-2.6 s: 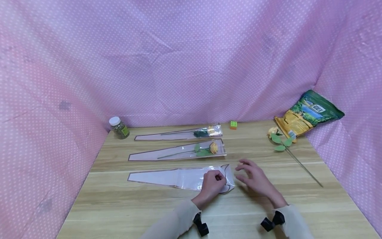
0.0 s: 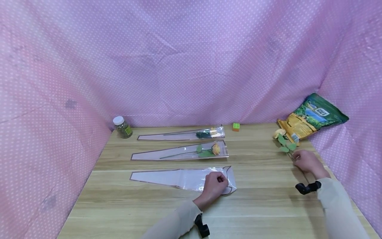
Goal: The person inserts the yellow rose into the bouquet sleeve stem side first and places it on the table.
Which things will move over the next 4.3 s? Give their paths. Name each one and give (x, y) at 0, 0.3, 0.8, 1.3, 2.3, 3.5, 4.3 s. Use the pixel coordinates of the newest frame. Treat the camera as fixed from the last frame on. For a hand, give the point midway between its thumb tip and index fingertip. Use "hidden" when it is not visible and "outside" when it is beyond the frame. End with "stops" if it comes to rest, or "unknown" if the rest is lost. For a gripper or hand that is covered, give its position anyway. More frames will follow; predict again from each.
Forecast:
yellow rose with stem: (291, 153) (293, 153) (293, 154) (299, 157) (294, 167) (269, 173) (266, 175)
right hand: (296, 163) (295, 163) (290, 161) (291, 164) (283, 169) (259, 175) (254, 176)

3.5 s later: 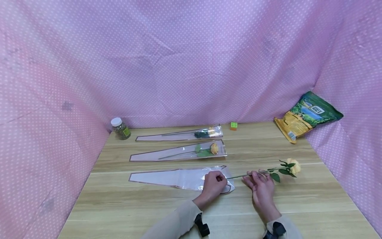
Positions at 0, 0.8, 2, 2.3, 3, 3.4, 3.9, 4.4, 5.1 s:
yellow rose with stem: (266, 171) (264, 172) (258, 172) (257, 172) (258, 171) (259, 173) (251, 174) (243, 175) (232, 175)
right hand: (257, 173) (252, 174) (256, 170) (259, 171) (268, 169) (267, 169) (260, 171) (251, 172) (240, 172)

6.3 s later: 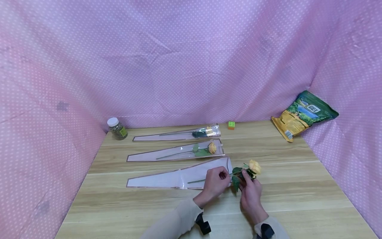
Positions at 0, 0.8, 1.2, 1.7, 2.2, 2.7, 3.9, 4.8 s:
yellow rose with stem: (229, 175) (222, 175) (219, 175) (218, 175) (217, 175) (218, 176) (217, 172) (209, 174)
left hand: (229, 179) (229, 179) (229, 179) (230, 180) (223, 166) (223, 177) (221, 172) (221, 172)
right hand: (243, 170) (236, 169) (232, 169) (231, 170) (232, 170) (232, 169) (246, 161) (239, 162)

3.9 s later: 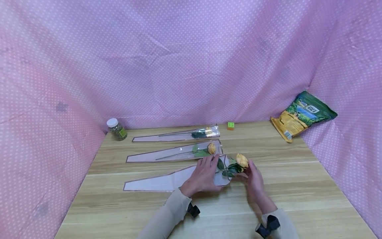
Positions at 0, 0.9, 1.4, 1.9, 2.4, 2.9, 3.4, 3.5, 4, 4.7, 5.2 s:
yellow rose with stem: (216, 173) (209, 175) (204, 177) (202, 178) (202, 178) (202, 178) (200, 178) (200, 178) (195, 179) (190, 179) (190, 179)
right hand: (246, 161) (238, 162) (233, 168) (232, 170) (232, 170) (231, 175) (229, 173) (229, 173) (225, 172) (221, 174) (227, 178)

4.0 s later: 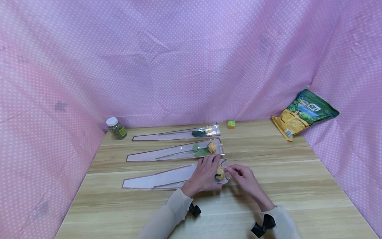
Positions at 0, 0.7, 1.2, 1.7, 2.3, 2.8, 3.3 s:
yellow rose with stem: (195, 179) (190, 179) (190, 179) (190, 184) (189, 184) (190, 179) (187, 174)
left hand: (221, 171) (219, 171) (218, 170) (215, 174) (213, 173) (208, 173) (204, 170)

